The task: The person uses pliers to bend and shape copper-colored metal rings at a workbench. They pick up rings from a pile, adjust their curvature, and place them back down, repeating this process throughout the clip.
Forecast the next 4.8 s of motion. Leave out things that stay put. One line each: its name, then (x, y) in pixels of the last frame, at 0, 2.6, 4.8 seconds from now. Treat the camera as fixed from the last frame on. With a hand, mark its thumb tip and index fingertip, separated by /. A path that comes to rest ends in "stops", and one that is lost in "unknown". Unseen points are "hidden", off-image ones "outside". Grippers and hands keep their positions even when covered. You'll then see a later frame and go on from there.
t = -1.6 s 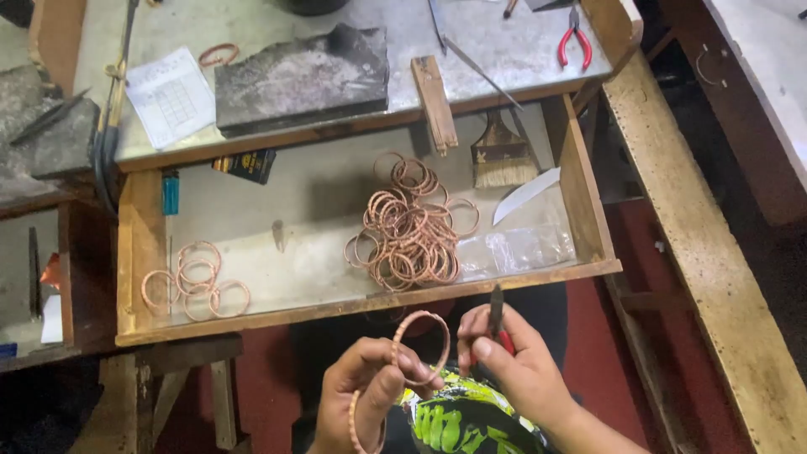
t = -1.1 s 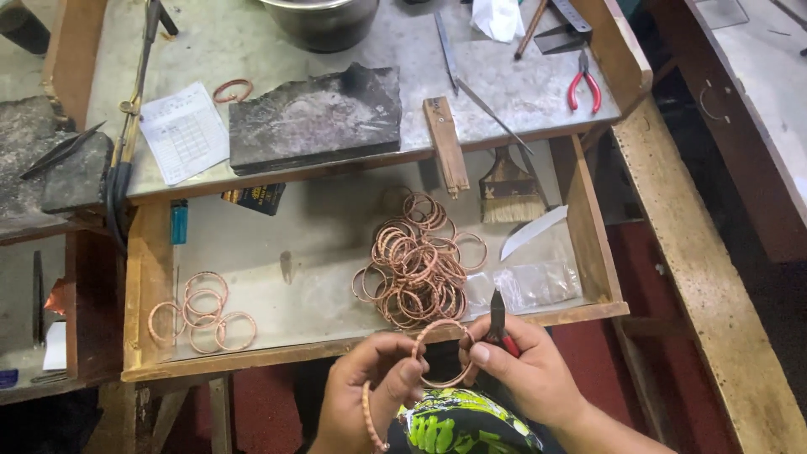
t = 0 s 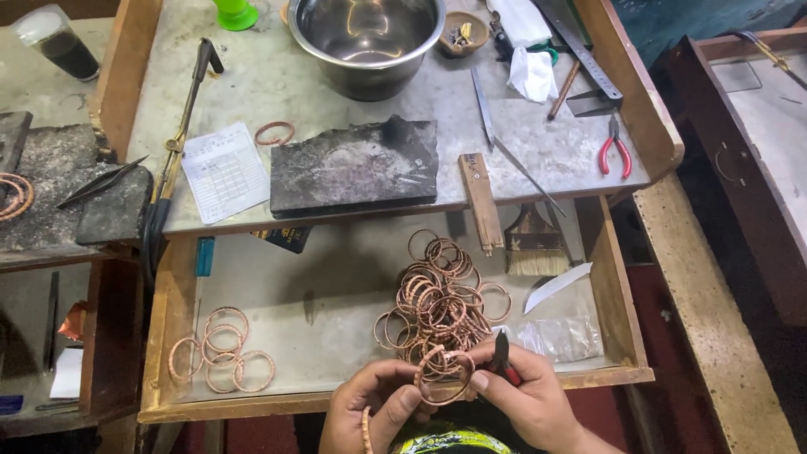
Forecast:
red-handled pliers with dark jaws: (503, 358) (504, 344) (514, 338)
twisted copper bangle: (445, 377) (452, 360) (463, 356)
right hand: (474, 376)/(461, 360) (482, 361)/(478, 363) (492, 360)/(481, 361)

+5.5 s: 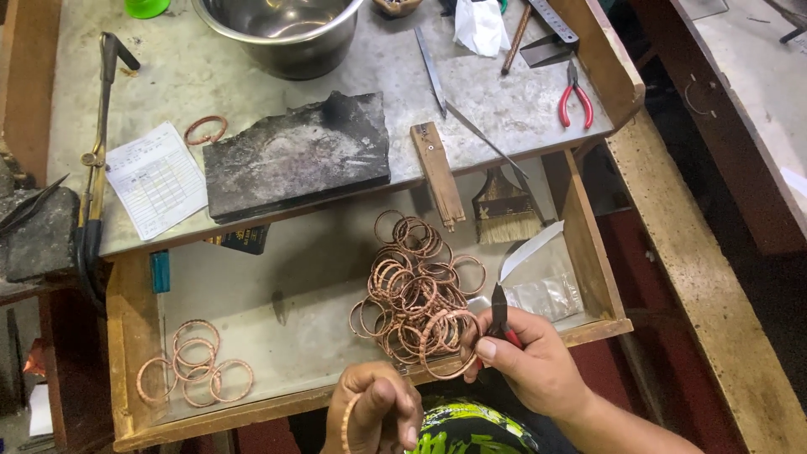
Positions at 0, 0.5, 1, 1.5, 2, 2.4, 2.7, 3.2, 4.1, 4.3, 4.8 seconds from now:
red-handled pliers with dark jaws: (501, 318) (509, 325) (515, 333) (529, 332) (526, 336) (525, 357) (518, 358) (493, 361) (494, 342) (494, 335) (478, 327)
twisted copper bangle: (450, 344) (456, 353) (459, 375) (464, 382) (448, 377) (436, 388) (431, 369) (423, 360) (431, 352) (437, 376) (446, 374)
twisted copper bangle: (349, 424) (384, 430) (387, 453) (389, 448) (391, 442) (391, 434) (392, 419) (387, 422) (374, 431) outside hidden
left hand: (390, 382)/(408, 409) (425, 390)/(427, 373) (445, 413)/(433, 395) (438, 409)/(434, 393) (420, 390)/(416, 373) (411, 378)/(408, 363) (416, 367)/(419, 349) (428, 369)/(443, 374) (404, 374)/(407, 364) (430, 410)/(419, 396) (461, 413)/(445, 403)
right hand: (479, 346)/(470, 343) (485, 353)/(475, 349) (486, 351)/(469, 338) (496, 353)/(482, 342) (489, 354)/(475, 344) (481, 382)/(473, 365) (474, 383)/(467, 367) (455, 391)/(444, 377) (468, 363)/(452, 349) (464, 357)/(452, 355) (456, 364)/(442, 364)

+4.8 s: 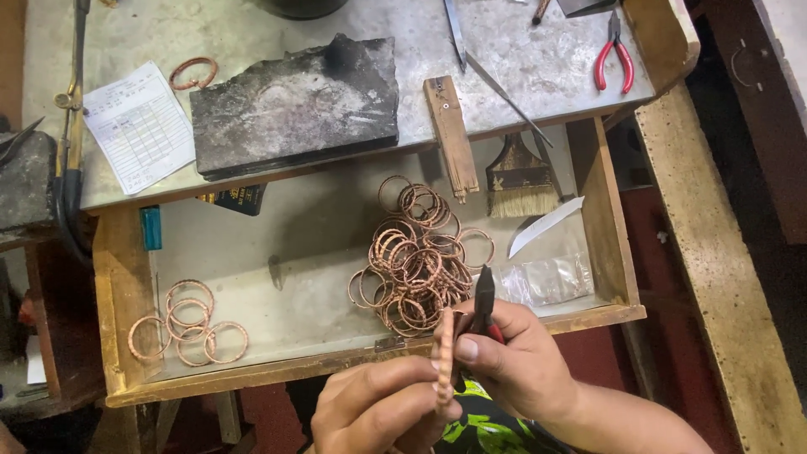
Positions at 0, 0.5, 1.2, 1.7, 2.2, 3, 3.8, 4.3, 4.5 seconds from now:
red-handled pliers with dark jaws: (484, 309) (486, 316) (486, 316) (495, 303) (480, 281) (558, 368) (455, 323) (480, 317) (506, 345)
twisted copper bangle: (446, 358) (434, 373) (433, 375) (420, 338) (435, 347) (422, 372) (418, 318) hidden hidden
twisted copper bangle: hidden hidden hidden (349, 427) (345, 424) (345, 418) (355, 342) (418, 321) (435, 356)
left hand: (461, 404)/(445, 393) (454, 424)/(431, 407) (449, 431)/(430, 406) (382, 369)/(361, 305) (382, 362)/(389, 335) (382, 356)/(385, 331) (364, 295)/(361, 286) (393, 347)/(381, 296) (414, 373)/(414, 353)
right hand: (458, 347)/(442, 344) (457, 354)/(444, 342) (459, 357)/(443, 344) (459, 341)/(450, 329) (471, 318)/(444, 323) (486, 396)/(478, 373) (437, 337)/(432, 328) (446, 339)/(437, 334) (464, 361)/(457, 343)

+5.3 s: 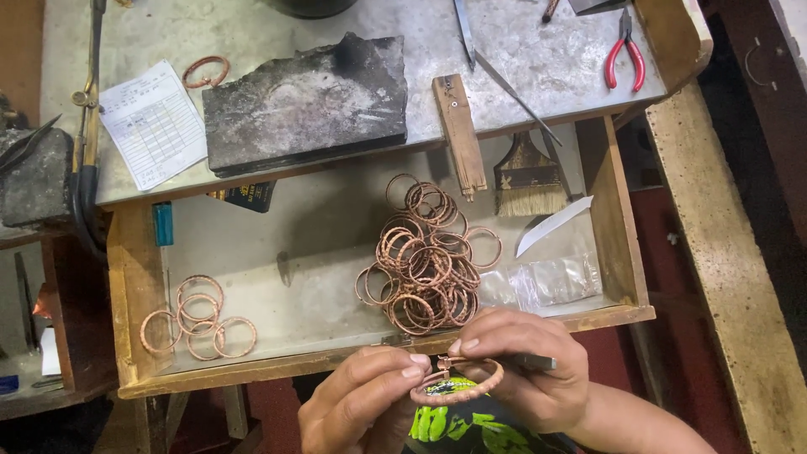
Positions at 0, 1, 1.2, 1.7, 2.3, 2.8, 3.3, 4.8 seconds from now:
red-handled pliers with dark jaws: (527, 362) (475, 321) (478, 327) (518, 345) (527, 382) (553, 386) (507, 369) (543, 375)
twisted copper bangle: (456, 380) (424, 340) (426, 340) (453, 366) (444, 408) (449, 402) stops
left hand: (422, 393)/(417, 369) (421, 380)/(416, 358) (420, 384)/(418, 362) (416, 411)/(422, 388) (427, 389)/(425, 366) (426, 387)/(420, 369) (407, 413)/(401, 392) (408, 432)/(403, 400)
right hand: (471, 375)/(465, 351) (463, 362)/(447, 365) (463, 368)/(448, 369) (473, 364)/(465, 336) (465, 396)/(461, 374) (490, 395)/(482, 365) (454, 383)/(452, 362) (480, 390)/(473, 369)

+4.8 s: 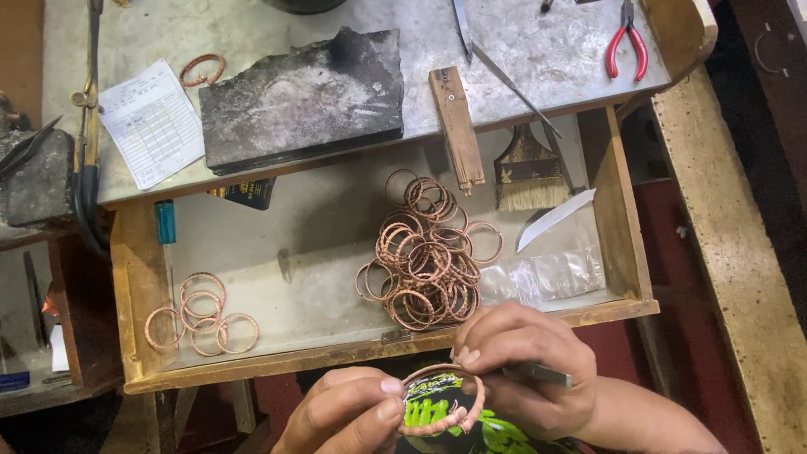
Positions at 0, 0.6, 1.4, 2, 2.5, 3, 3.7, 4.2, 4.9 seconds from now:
red-handled pliers with dark jaws: (540, 372) (557, 388) outside (708, 442) (614, 358) (593, 342) (574, 332) (568, 290) (556, 287)
twisted copper bangle: (439, 399) (435, 413) outside outside outside (491, 427) (492, 420) (488, 388) hidden
left hand: (404, 428)/(398, 397) outside/(385, 412) outside/(357, 439) outside outside/(406, 439) outside/(423, 431) outside (463, 440)/(466, 433) (232, 138)/(240, 120)
right hand: (475, 387)/(468, 366) (480, 390)/(469, 371) outside/(557, 422) (502, 425)/(511, 397) (461, 373)/(482, 352) (470, 364)/(477, 338) (471, 366)/(470, 329) (503, 328)/(472, 289) (531, 291)/(522, 278)

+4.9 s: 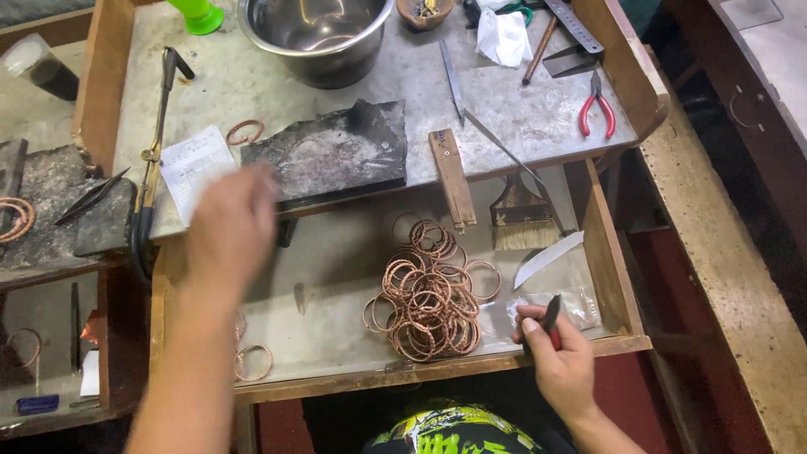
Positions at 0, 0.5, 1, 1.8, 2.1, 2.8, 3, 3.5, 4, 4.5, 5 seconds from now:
red-handled pliers with dark jaws: (551, 322) (534, 326) (510, 326) (547, 390) (532, 375) (548, 389) (545, 389) (541, 369) (594, 402) (605, 412) (558, 389)
twisted copper bangle: (245, 132) (229, 113) (439, 313) (435, 382) (432, 377) (419, 374) (412, 371) (426, 377) (446, 401) (450, 417) (439, 415)
left hand: (265, 186)/(273, 172) (227, 133)/(229, 126) (413, 350)/(425, 328) (409, 369)/(398, 340) (418, 367)/(418, 350) (411, 366)/(411, 338) (412, 364)/(413, 334) (403, 372)/(407, 344) (403, 395)/(404, 361) (407, 388)/(407, 368) (402, 391)/(398, 370)
right hand: (528, 325)/(519, 313) (515, 324)/(508, 315) (473, 341)/(464, 319) (472, 387)/(478, 369) (462, 379)/(467, 358) (470, 384)/(471, 361) (466, 388)/(467, 365) (472, 374)/(466, 354) (477, 385)/(494, 369) (490, 378)/(496, 375) (473, 374)/(470, 361)

